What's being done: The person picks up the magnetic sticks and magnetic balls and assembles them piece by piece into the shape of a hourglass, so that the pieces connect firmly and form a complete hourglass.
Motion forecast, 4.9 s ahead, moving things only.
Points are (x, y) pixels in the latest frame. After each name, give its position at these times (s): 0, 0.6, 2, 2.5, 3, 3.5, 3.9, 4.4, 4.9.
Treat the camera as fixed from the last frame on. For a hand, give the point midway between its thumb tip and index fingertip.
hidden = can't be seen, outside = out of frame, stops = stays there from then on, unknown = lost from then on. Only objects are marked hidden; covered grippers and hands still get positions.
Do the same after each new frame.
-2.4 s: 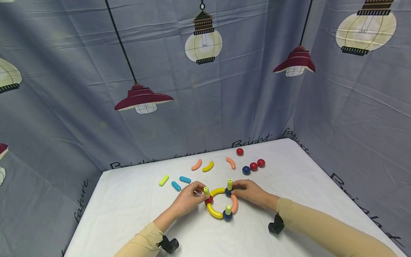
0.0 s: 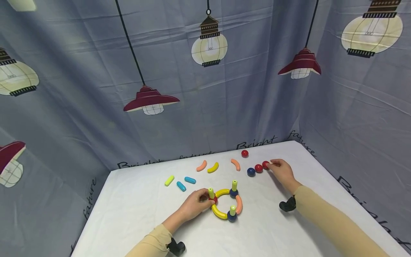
red magnetic ball: (266, 165) (264, 165) (254, 157) (231, 166) (219, 177) (214, 186) stops
left hand: (218, 200) (218, 200) (217, 196) (216, 193) stops
right hand: (275, 163) (272, 165) (260, 157) (236, 166) (223, 177) (216, 186) (215, 186) (228, 177) (239, 179)

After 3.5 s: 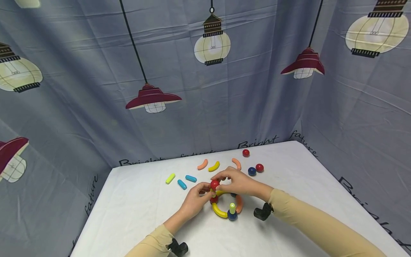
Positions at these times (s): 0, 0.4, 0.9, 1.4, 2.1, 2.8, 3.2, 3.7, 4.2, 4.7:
right hand: (217, 185) (216, 185) (229, 175) (240, 178) (235, 187) (232, 188) (231, 188) (230, 189) (231, 189) (239, 195)

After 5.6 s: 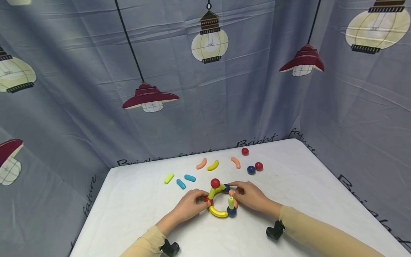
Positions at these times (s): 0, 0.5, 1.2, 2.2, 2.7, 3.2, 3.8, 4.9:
lime green magnetic stick: (212, 193) (211, 194) (214, 196) (217, 198) stops
left hand: (215, 201) (215, 204) (219, 208) (219, 187) (222, 185) (224, 184) (224, 184) (216, 191)

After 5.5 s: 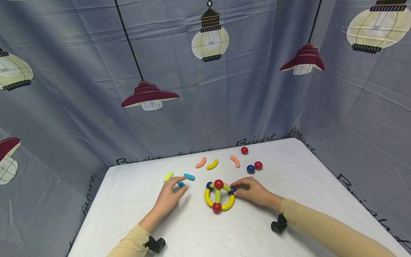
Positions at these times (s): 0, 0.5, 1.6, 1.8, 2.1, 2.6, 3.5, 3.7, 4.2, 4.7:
light blue magnetic stick: (180, 183) (180, 183) (180, 186) (179, 188) (178, 188) (182, 185) (207, 177) (209, 177) stops
left hand: (190, 183) (180, 182) (184, 185) (184, 188) (183, 187) (187, 186) (210, 178) (212, 178) (214, 179) (217, 185)

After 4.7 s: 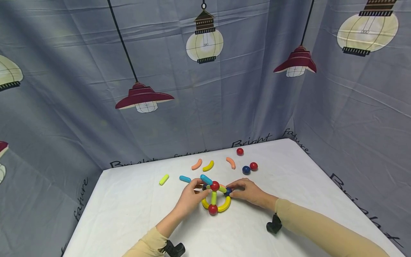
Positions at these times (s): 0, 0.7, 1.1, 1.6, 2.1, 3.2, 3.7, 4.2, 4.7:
lime green magnetic stick: (214, 198) (213, 197) (210, 195) (206, 191) (206, 189) (210, 187) hidden hidden hidden
light blue magnetic stick: (206, 179) (206, 179) (206, 176) (209, 172) (215, 174) (219, 176) (225, 179) stops
left hand: (213, 187) (213, 199) (211, 199) (205, 197) (205, 191) (213, 202) (209, 199) (204, 194) (189, 179)
right hand: (232, 191) (231, 191) (231, 193) (231, 202) (228, 213) (232, 195) (234, 202) stops

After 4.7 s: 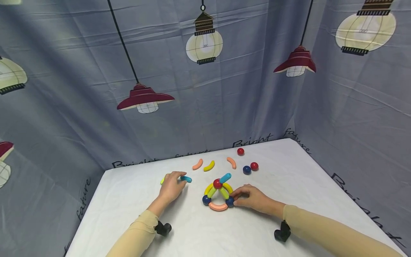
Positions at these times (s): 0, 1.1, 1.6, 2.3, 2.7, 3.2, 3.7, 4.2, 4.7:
light blue magnetic stick: (186, 179) (197, 178) (206, 176) (209, 176) (209, 175) (207, 179) stops
left hand: (189, 179) (201, 180) (209, 176) (212, 176) (217, 180) (217, 183) stops
right hand: (236, 200) (234, 201) (234, 197) (234, 197) (234, 197) (233, 196) (249, 174) (263, 160) (260, 163)

